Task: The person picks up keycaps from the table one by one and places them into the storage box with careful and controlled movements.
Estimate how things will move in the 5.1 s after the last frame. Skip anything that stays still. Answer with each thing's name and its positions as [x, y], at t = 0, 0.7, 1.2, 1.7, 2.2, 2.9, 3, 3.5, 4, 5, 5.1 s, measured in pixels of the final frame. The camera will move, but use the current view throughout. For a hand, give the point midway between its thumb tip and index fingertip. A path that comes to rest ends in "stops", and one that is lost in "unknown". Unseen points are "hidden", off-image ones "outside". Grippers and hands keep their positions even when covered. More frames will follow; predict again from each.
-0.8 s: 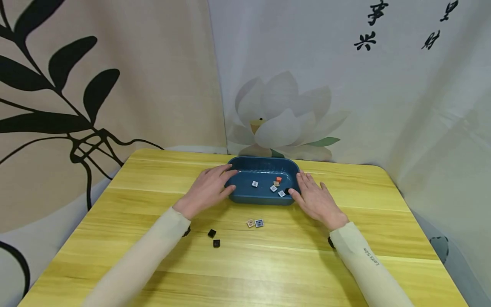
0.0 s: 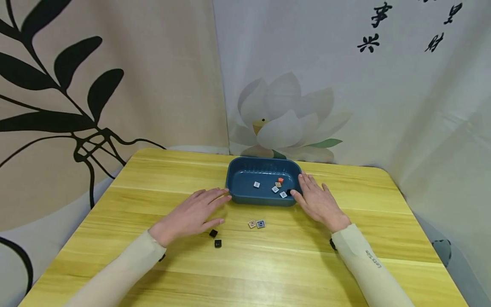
black keycap: [213, 233] [213, 233] [213, 235] [214, 232] [223, 219] [242, 195] [242, 193] [248, 185] [248, 183] hidden hidden
left hand: [223, 208] [218, 233] [212, 239] [210, 233] [221, 218] [239, 196] [241, 194] [247, 186] stops

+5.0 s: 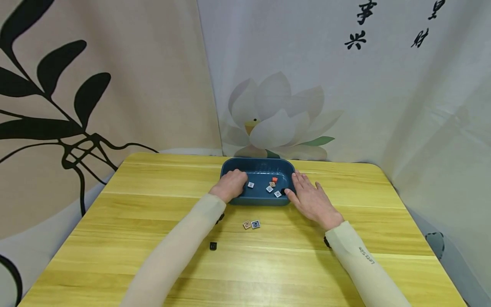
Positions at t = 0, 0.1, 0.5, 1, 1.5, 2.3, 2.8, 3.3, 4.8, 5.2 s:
black keycap: [213, 246] [213, 246] [213, 246] [213, 246] [213, 246] [213, 246] [213, 246] [213, 245] [234, 211] [243, 194]
left hand: [240, 185] [241, 184] [242, 178] [241, 185] [232, 204] [226, 232] [220, 240] [214, 246] [232, 211] [240, 195]

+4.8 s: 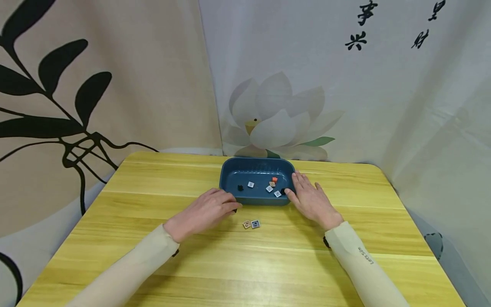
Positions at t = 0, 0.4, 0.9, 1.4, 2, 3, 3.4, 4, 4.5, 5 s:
black keycap: [235, 211] [243, 194] [249, 179] hidden hidden hidden hidden hidden [245, 180] [245, 180]
left hand: [232, 211] [240, 194] [246, 179] [250, 175] [242, 178] [246, 175] [248, 176] [256, 192] [257, 211] [253, 223]

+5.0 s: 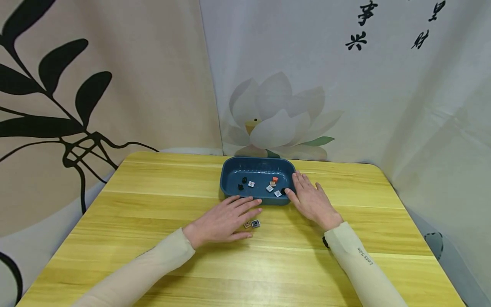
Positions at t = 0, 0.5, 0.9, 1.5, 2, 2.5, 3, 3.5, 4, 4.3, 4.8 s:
peach and white keycap: [247, 225] [247, 225] [247, 225] hidden hidden hidden hidden [253, 189] stops
left hand: [252, 223] [250, 226] [247, 227] [245, 229] [243, 228] [245, 220] [250, 201] [250, 191] [251, 187] [253, 187] [256, 188]

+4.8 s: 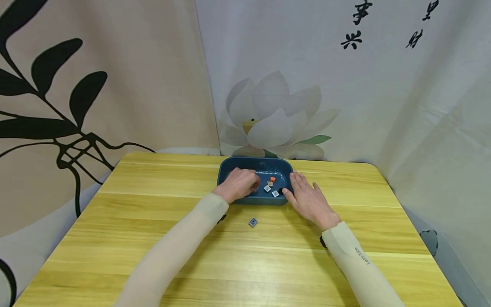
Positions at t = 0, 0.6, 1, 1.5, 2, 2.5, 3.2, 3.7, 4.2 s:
left hand: [253, 188] [254, 186] [254, 188] [259, 197] [259, 214] [258, 225] [256, 228] [251, 227] [247, 226]

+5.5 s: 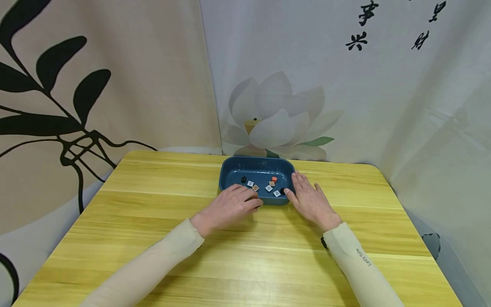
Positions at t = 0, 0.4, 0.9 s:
blue and white keycap: [255, 210] [252, 196] [250, 181]
left hand: [255, 207] [251, 192] [248, 184]

